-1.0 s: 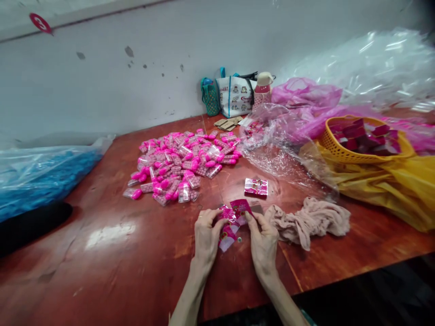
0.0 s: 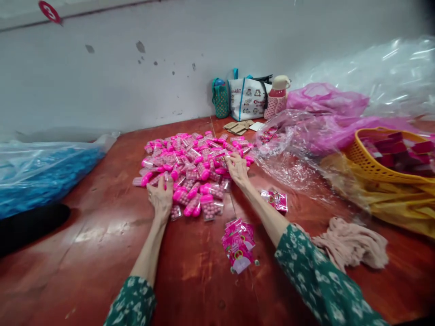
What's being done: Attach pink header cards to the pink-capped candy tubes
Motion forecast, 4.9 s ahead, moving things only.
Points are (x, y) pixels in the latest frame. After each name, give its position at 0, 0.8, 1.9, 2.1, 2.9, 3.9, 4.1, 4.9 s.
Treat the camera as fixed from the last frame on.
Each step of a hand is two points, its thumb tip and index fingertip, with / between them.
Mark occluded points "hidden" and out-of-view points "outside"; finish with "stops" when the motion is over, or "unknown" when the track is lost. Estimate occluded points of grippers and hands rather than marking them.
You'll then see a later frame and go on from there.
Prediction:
pink printed header sleeve: (254, 216) (221, 200) (205, 281) (212, 271) (193, 267) (208, 281) (197, 268) (205, 274)
pile of pink-capped candy tubes: (194, 169) (201, 175) stops
left hand: (170, 179)/(163, 176) (213, 208)/(210, 196) (204, 277)/(192, 274) (216, 282)/(210, 279) (185, 263)/(181, 260) (198, 272)/(201, 267) (191, 263)/(189, 257) (194, 264)/(199, 251)

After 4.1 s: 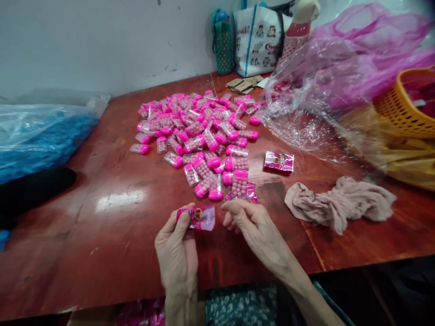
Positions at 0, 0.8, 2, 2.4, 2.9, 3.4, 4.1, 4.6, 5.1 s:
pink printed header sleeve: (196, 217) (205, 223) (201, 214) (204, 214) (207, 214) (204, 225) (191, 211) (194, 215) (190, 207)
pink-capped candy tube: (240, 183) (240, 183) (240, 183) (240, 183) (240, 183) (240, 183) (237, 187) (216, 220) (217, 219)
left hand: (190, 213)/(188, 209) (194, 214)/(199, 205) (191, 210)/(194, 208) (193, 208)/(198, 204) (197, 209)/(202, 206) (202, 222)/(205, 218) (181, 209)/(183, 206) (193, 210)/(194, 201) (194, 204)/(190, 195)
right hand: (226, 207)/(220, 222) (222, 219)/(214, 215) (219, 207)/(212, 206) (218, 210)/(210, 214) (219, 217)/(209, 209) (219, 225)/(208, 220) (237, 191)/(236, 189) (220, 219)/(213, 215) (216, 222)/(211, 206)

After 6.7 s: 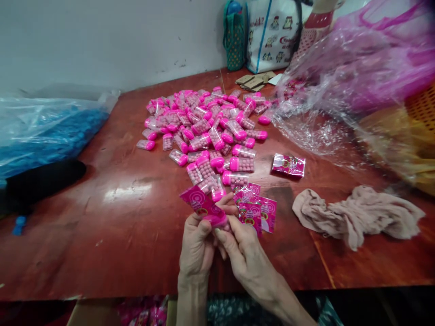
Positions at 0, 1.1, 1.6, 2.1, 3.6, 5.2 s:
pink printed header sleeve: (198, 202) (196, 212) (198, 204) (194, 210) (228, 205) (245, 201)
pink-capped candy tube: (221, 226) (219, 244) (214, 240) (214, 242) (227, 238) (250, 233)
left hand: (211, 218)/(218, 212) (204, 223)/(227, 223) (199, 219)/(217, 207) unknown
right hand: (221, 233)/(211, 221) (214, 261)/(219, 232) (216, 237)/(208, 254) (210, 252)/(204, 235) (232, 227)/(220, 230) unknown

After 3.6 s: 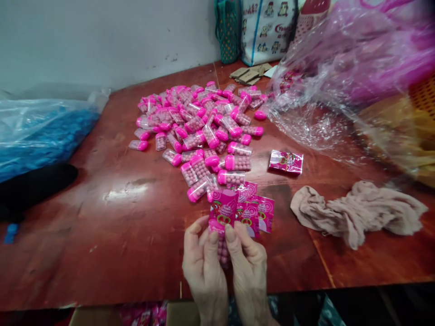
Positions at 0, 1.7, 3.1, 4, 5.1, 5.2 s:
pink printed header sleeve: (223, 207) (241, 202) (232, 192) (220, 187) (243, 191) (236, 197)
pink-capped candy tube: (222, 243) (245, 237) (234, 224) (230, 217) (241, 221) (234, 225)
left hand: (216, 229)/(209, 222) (233, 228)/(232, 219) (224, 214)/(226, 220) (224, 212)/(229, 208) (252, 231)/(247, 221) (253, 233)/(242, 219)

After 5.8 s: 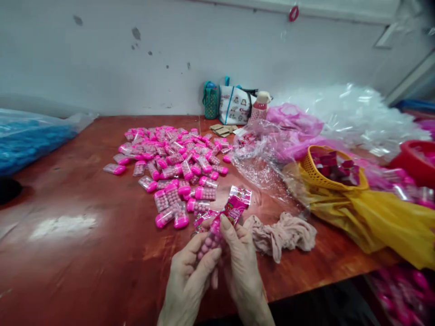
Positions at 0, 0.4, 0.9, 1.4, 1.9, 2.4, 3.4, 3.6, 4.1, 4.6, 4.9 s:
pink printed header sleeve: (234, 209) (247, 214) (235, 225) (202, 227) (201, 231) (190, 220) (205, 218) (201, 212) (206, 207) stops
pink-capped candy tube: (212, 239) (223, 243) (212, 258) (212, 258) (213, 266) (200, 252) (207, 248) (201, 244) (205, 239) (203, 234) (208, 231)
left hand: (223, 246)/(222, 243) (240, 250)/(238, 249) (230, 257)/(228, 237) (202, 241)/(203, 229) (212, 244)/(221, 225) (196, 228)/(209, 221) (201, 241)/(215, 235) (189, 235)/(204, 228) (199, 244)/(205, 234) (190, 234)/(202, 231) (197, 234)/(207, 238)
right hand: (223, 217)/(210, 225) (230, 229)/(219, 225) (208, 239)/(201, 232) (205, 254)/(202, 244) (199, 267)/(198, 265) (192, 260)/(189, 259) (207, 262)/(214, 246) (201, 251)/(196, 253) (206, 245)/(201, 259) (203, 241)/(197, 256) (209, 236)/(202, 251)

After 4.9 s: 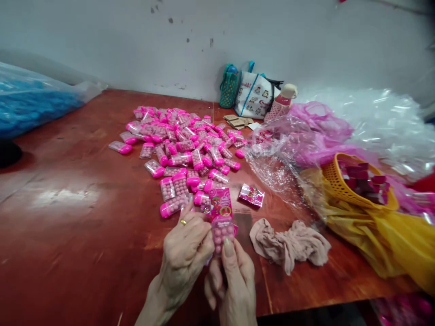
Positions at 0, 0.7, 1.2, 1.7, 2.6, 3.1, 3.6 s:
pink printed header sleeve: (220, 204) (213, 219) (208, 220) (192, 221) (192, 225) (188, 223) (183, 226)
pink-capped candy tube: (223, 234) (215, 249) (214, 247) (199, 253) (201, 252) (194, 249) (190, 249)
left hand: (212, 235)/(223, 243) (216, 240)/(224, 237) (207, 238)/(217, 228) (196, 228)/(209, 219) (203, 232)/(213, 228) (184, 227)/(202, 216) (182, 234)/(199, 224)
right hand: (226, 241)/(214, 255) (212, 259)/(204, 249) (210, 254)/(200, 256) (203, 257)/(192, 256) unknown

